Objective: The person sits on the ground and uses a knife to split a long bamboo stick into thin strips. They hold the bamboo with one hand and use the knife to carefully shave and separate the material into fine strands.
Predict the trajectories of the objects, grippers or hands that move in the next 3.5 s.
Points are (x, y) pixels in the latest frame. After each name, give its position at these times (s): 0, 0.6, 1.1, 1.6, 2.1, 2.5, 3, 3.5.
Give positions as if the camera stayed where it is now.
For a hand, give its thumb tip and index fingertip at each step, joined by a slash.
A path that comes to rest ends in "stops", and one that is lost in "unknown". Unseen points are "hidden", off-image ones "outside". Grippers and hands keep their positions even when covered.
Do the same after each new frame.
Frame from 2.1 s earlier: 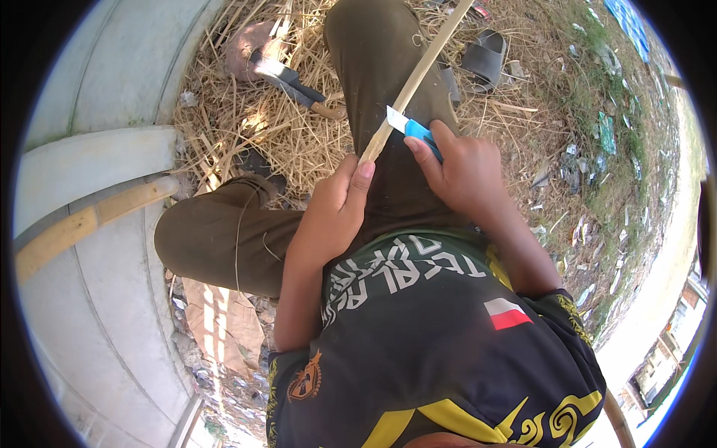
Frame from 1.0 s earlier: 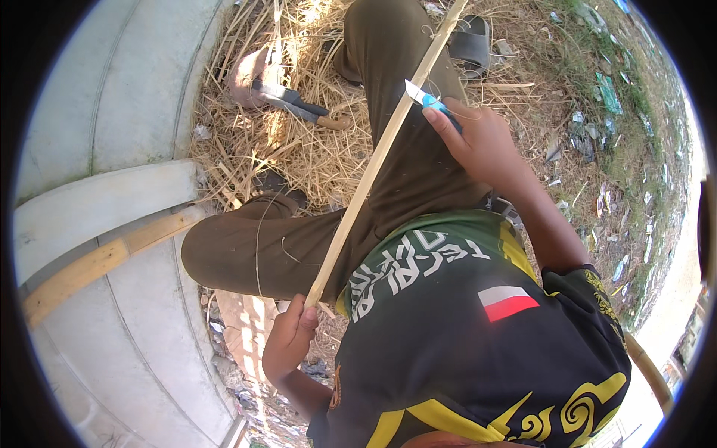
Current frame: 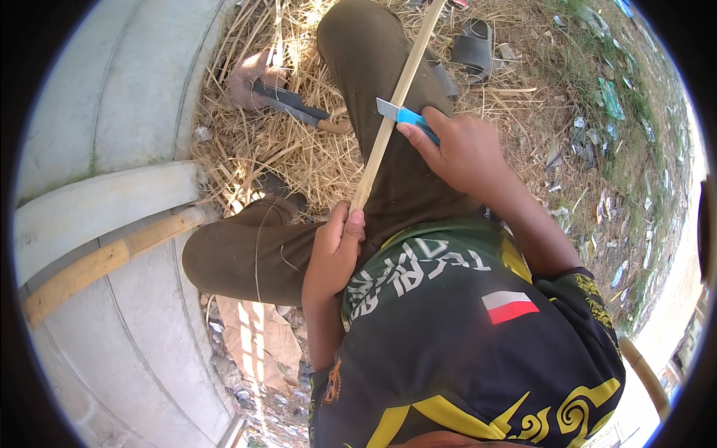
long bamboo strip: (398, 97) (379, 191) (382, 165) (408, 60) (388, 173) (384, 159) (437, 44) (399, 160)
blue utility knife: (408, 118) (443, 95) (427, 113) (402, 122) (431, 117) (433, 113) (413, 117) (442, 117)
left hand: (358, 211)/(359, 229) (304, 355)/(307, 364) (320, 307)/(320, 319) (382, 142)/(372, 164) (335, 309)/(328, 321) (319, 311)/(312, 318) (386, 147)/(372, 168) (335, 306)/(337, 315)
right hand: (405, 132)/(439, 136) (438, 112)/(462, 133) (423, 127)/(452, 137) (402, 139)/(435, 140) (426, 126)/(457, 139) (428, 128)/(457, 138) (411, 134)/(442, 138) (438, 133)/(463, 143)

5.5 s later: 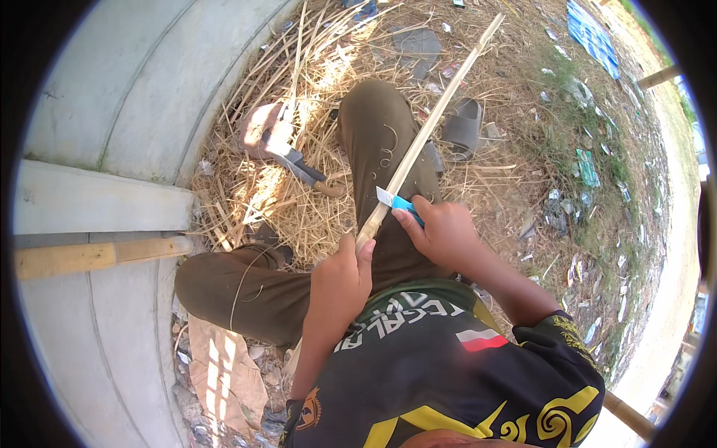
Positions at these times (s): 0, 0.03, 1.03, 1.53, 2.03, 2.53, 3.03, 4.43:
long bamboo strip: (426, 132) (426, 133) (381, 219) (354, 265) (404, 175) (416, 159) (414, 164) (426, 134)
blue utility knife: (400, 204) (400, 205) (413, 205) (415, 195) (405, 197) (407, 201) (411, 200) (484, 42)
left hand: (367, 250)/(350, 263) (364, 259)/(347, 271) (292, 359)/(282, 372) (245, 431)/(239, 434) (343, 287)/(333, 303) (375, 262)/(372, 259) (371, 262)/(376, 264) (368, 260)/(374, 262)
right hand: (397, 218)/(424, 222) (398, 219)/(425, 222) (408, 215)/(430, 222) (410, 206)/(428, 218) (401, 211)/(427, 219) (405, 215)/(430, 217) (408, 213)/(437, 213) (476, 41)/(486, 65)

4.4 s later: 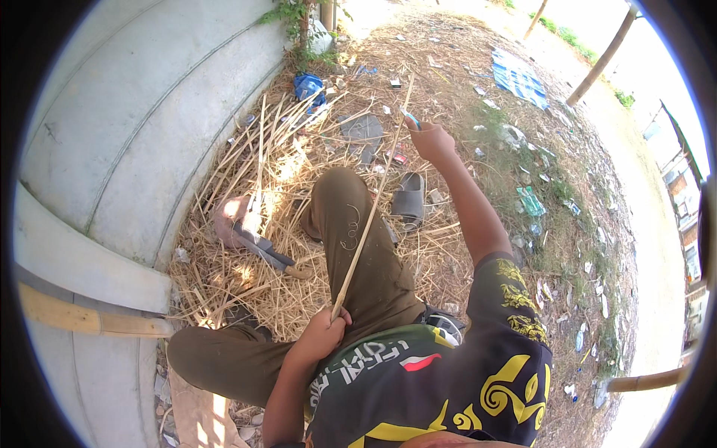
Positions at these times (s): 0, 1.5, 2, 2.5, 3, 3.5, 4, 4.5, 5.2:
blue utility knife: (412, 120) (416, 112) (390, 229) (384, 229) (393, 151) (408, 112) (406, 144) (409, 122) (402, 157)
right hand: (406, 121)/(417, 139) (413, 118)/(430, 132) (392, 238)/(410, 239) (384, 238)/(403, 229) (394, 161)/(410, 167) (406, 117)/(420, 132) (407, 149)/(424, 158) (408, 126)/(422, 131) (403, 162)/(419, 168)

